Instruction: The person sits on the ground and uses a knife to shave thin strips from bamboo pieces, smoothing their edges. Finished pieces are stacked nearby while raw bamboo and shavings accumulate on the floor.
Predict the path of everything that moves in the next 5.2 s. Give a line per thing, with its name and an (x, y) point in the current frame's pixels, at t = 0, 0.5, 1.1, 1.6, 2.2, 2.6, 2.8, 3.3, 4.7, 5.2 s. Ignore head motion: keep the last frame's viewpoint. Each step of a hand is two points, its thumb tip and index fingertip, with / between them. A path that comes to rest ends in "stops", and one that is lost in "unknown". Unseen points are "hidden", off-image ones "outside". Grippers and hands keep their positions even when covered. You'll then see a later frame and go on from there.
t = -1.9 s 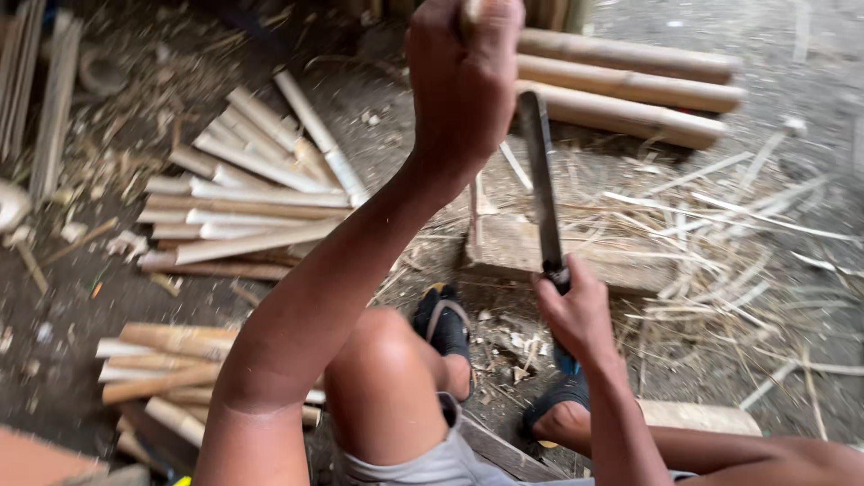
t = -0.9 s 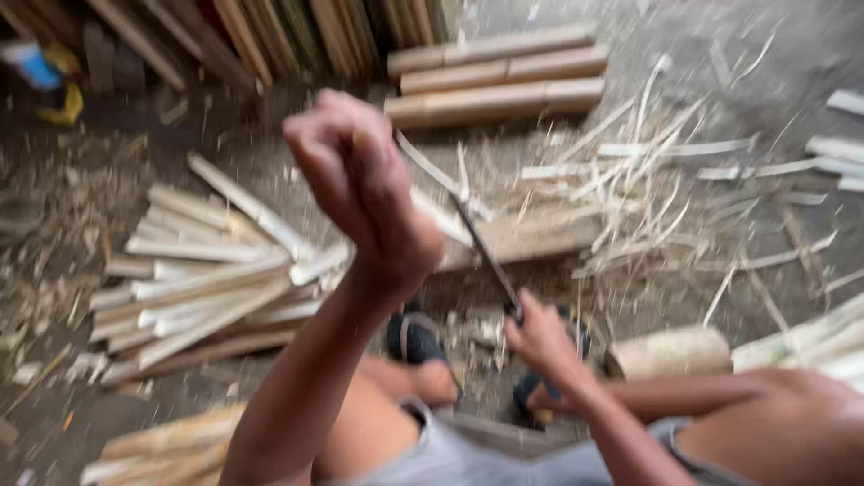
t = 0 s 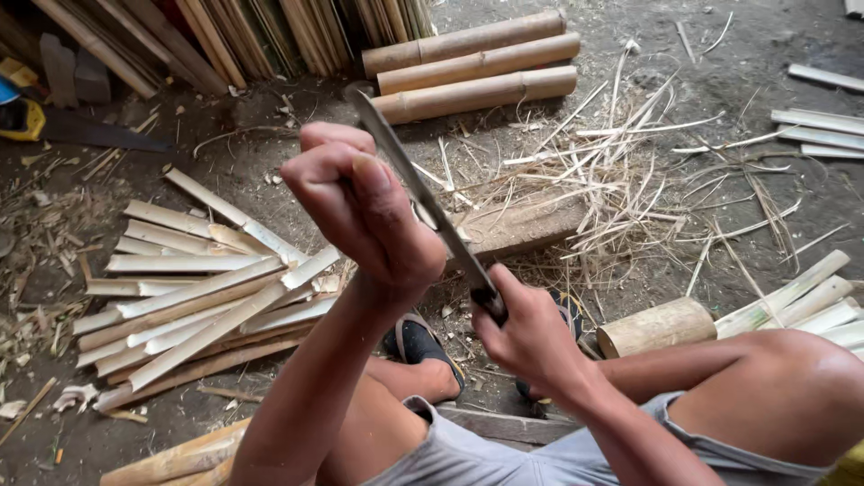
long-bladed knife with black handle: (429, 208) (419, 192) (480, 237) (422, 213) (400, 216) (399, 217) (467, 228) (481, 244) (444, 229) (486, 244)
flat split bamboo strip: (423, 216) (410, 181) (383, 175) (432, 247) (404, 248) (365, 230) (357, 216) (340, 215) (345, 219) (346, 204)
left hand: (370, 167)/(367, 166) (351, 132)/(353, 134) (263, 100)/(300, 110) (383, 215)/(385, 213) (360, 206)/(362, 201) (312, 187)/(316, 182) (306, 184)/(310, 184) (198, 166)/(249, 160) (220, 171)/(277, 215) (214, 143)/(285, 192)
right hand: (479, 311)/(491, 301) (483, 304)/(493, 296) (493, 284)/(504, 271) (462, 310)/(474, 301) (465, 305)/(472, 288) (462, 305)/(468, 288) (484, 281)/(491, 263) (502, 290)/(508, 277) (475, 300)/(478, 292) (497, 289)/(502, 278)

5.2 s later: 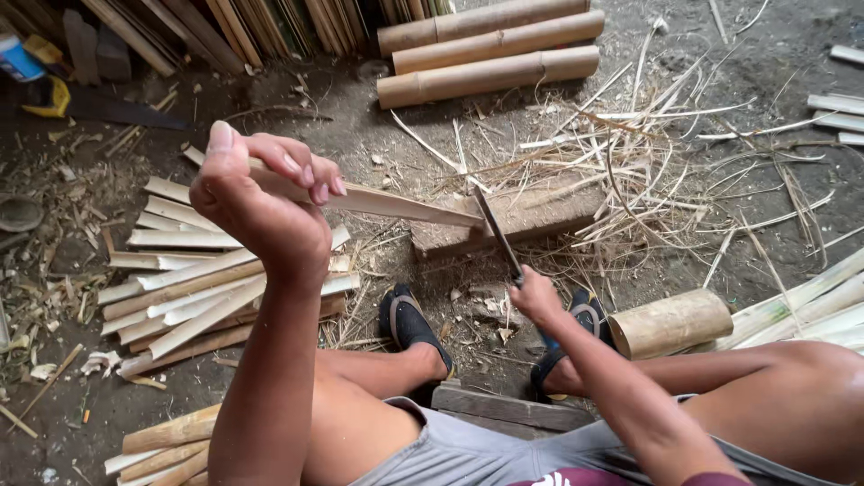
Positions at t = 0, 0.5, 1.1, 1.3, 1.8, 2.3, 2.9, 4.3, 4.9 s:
long-bladed knife with black handle: (499, 236) (459, 221) (475, 231) (493, 240) (454, 226) (470, 235) (467, 226) (472, 230) (495, 230)
flat split bamboo strip: (354, 198) (384, 216) (345, 196) (341, 182) (398, 198) (341, 171) (375, 192) (330, 172) (420, 167)
left hand: (217, 133)/(290, 185) (245, 173)/(337, 198) (177, 138)/(283, 166) (205, 135)/(280, 129) (334, 167)/(346, 170) (240, 122)/(276, 154) (317, 157)/(330, 168) (217, 120)/(260, 147) (309, 91)/(386, 101)
right hand: (510, 282)/(515, 271) (481, 291)/(489, 278) (489, 291)/(496, 279) (514, 294)/(522, 280) (487, 307)/(493, 298) (495, 293)/(501, 285) (505, 303)/(507, 286) (493, 285)/(500, 271) (519, 287)/(525, 271)

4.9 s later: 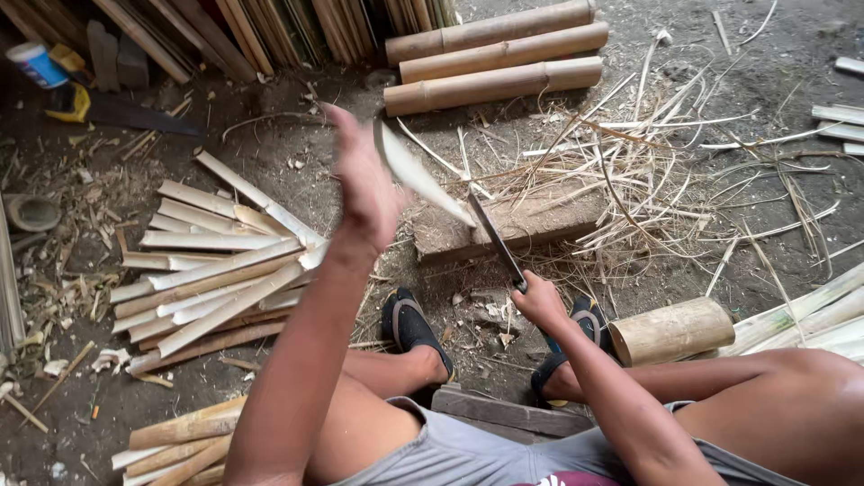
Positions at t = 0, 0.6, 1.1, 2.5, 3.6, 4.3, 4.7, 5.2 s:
long-bladed knife with black handle: (497, 240) (531, 254) (490, 259) (487, 230) (467, 251) (382, 205) (473, 232) (491, 232)
flat split bamboo strip: (419, 177) (373, 146) (388, 214) (367, 184) (365, 194) (380, 183) (339, 192) (342, 196)
left hand: (313, 105)/(388, 115) (431, 176)/(442, 176) (287, 163)/(306, 187) (256, 139)/(291, 173) (226, 156)/(276, 172) (288, 140)/(330, 192) (217, 127)/(255, 176) (240, 140)/(260, 184)
right hand: (519, 296)/(527, 281) (530, 299)/(544, 289) (511, 306)/(519, 293) (505, 281)/(514, 269) (485, 290)/(491, 280) (451, 296)/(456, 282) (489, 285)/(499, 266) (508, 283)/(514, 270)

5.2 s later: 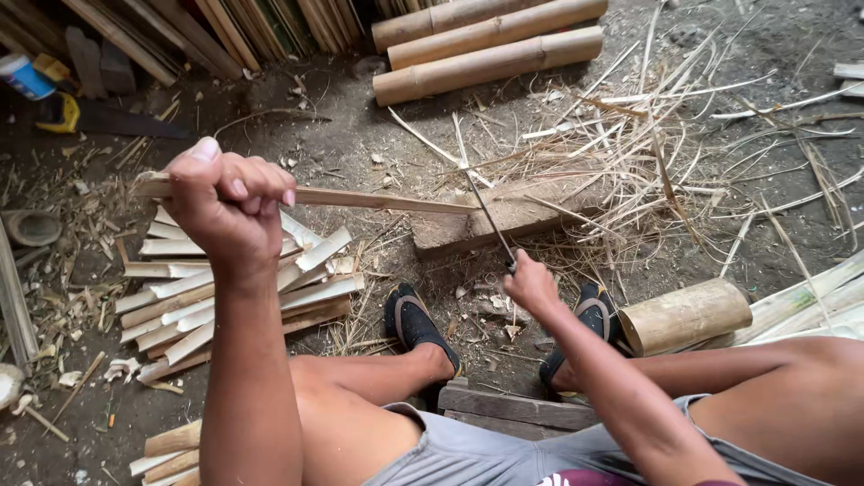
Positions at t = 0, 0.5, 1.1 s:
flat split bamboo strip: (319, 197) (315, 190) (331, 179)
left hand: (197, 143)/(225, 190) (166, 114)/(226, 163) (204, 117)/(252, 167)
right hand: (509, 272)/(516, 258) (505, 277)/(513, 260) (527, 286)/(537, 269)

